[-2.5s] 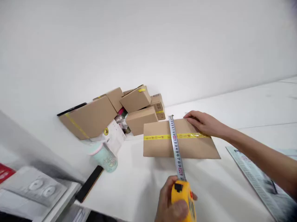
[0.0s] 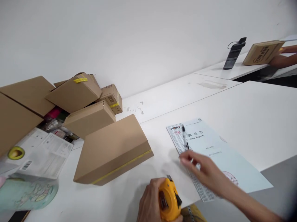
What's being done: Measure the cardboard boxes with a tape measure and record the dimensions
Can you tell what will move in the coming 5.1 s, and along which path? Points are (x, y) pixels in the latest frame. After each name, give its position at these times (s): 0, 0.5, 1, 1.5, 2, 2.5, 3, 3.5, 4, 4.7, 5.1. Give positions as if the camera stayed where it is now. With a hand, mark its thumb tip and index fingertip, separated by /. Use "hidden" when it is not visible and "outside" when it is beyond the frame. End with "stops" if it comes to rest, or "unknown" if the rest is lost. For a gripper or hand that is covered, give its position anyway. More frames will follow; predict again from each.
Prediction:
yellow tape measure: (169, 199) (157, 167) (154, 166) stops
black and white pen: (185, 138) (191, 133) (211, 130) (209, 127) (206, 128) (205, 126) (205, 126) stops
left hand: (170, 214)/(164, 180) (155, 169)/(154, 154) (214, 170)/(198, 146) (213, 161)/(195, 142) stops
right hand: (181, 158)/(179, 163) (186, 124)/(181, 126) (193, 122)/(189, 126) (189, 130)/(195, 135) (189, 132)/(194, 136) (190, 132)/(195, 136) (190, 132)/(195, 136) (191, 132)/(196, 136) stops

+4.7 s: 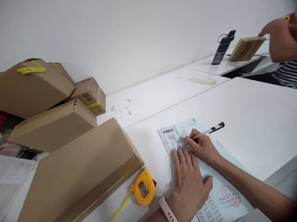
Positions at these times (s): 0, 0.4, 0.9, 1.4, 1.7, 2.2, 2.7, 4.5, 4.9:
yellow tape measure: (144, 187) (144, 187) (144, 187) (144, 187) (144, 187) (147, 187) outside outside outside
black and white pen: (205, 133) (204, 132) (206, 132) (205, 132) (212, 134) (185, 156) stops
left hand: (213, 174)/(190, 150) (213, 173)/(190, 150) (213, 174)/(190, 151) (213, 174)/(191, 150) (214, 175)/(191, 151) (153, 198)/(142, 177) outside/(141, 214) outside unknown
right hand: (186, 137)/(193, 142) (187, 138)/(194, 142) (187, 137)/(193, 141) (188, 138)/(194, 141) (188, 134)/(194, 139) (190, 134)/(184, 127) (154, 207)/outside (110, 134)/(121, 144) (81, 127)/(98, 129)

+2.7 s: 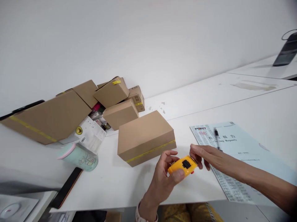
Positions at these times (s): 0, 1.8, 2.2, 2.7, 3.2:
yellow tape measure: (183, 167) (105, 144) (152, 184) (170, 168) (169, 166)
left hand: (185, 172)/(178, 155) (102, 138)/(107, 138) (141, 185)/(148, 169) (155, 161)/(162, 159) (155, 157)/(162, 154)
right hand: (189, 145)/(196, 165) (156, 117)/(162, 126) (142, 110)/(150, 113) (138, 117)/(145, 119) (139, 117)/(146, 118)

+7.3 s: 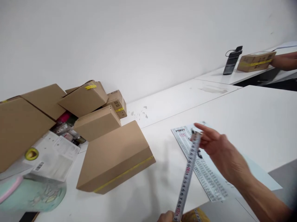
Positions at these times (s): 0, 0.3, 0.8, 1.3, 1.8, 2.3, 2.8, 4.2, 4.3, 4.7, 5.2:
yellow tape measure: (178, 220) (190, 208) (173, 165) (166, 154) stops
black and white pen: (199, 152) (199, 152) (197, 143) (221, 127) (211, 124) (212, 128) stops
right hand: (214, 133)/(192, 127) (224, 163)/(215, 161) (193, 135)/(197, 136) (202, 126)/(203, 127) (194, 129)/(196, 136) (195, 134)/(201, 139) stops

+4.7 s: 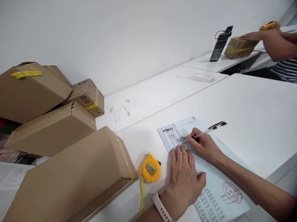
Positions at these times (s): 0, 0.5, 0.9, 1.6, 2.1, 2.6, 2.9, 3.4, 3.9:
black and white pen: (207, 131) (206, 131) (206, 131) (206, 131) (211, 140) (214, 132) (206, 130) stops
right hand: (186, 136)/(193, 141) (186, 137)/(194, 142) (186, 137)/(194, 141) (187, 136)/(194, 141) (190, 131)/(190, 132) (187, 131)/(193, 135) (187, 135)/(195, 139) stops

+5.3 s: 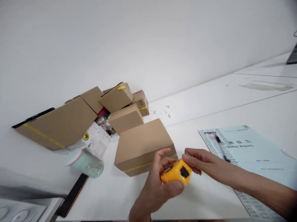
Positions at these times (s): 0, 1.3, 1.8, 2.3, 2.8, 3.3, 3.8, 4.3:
yellow tape measure: (177, 175) (111, 148) (126, 183) (163, 176) (166, 182) (166, 183) (110, 204) (117, 167)
right hand: (181, 155)/(194, 167) (158, 128)/(164, 137) (152, 115)/(159, 122) (142, 124)/(147, 125) (143, 125)/(149, 125) (142, 125)/(149, 125) (168, 120)/(166, 124) (156, 144)/(157, 141)

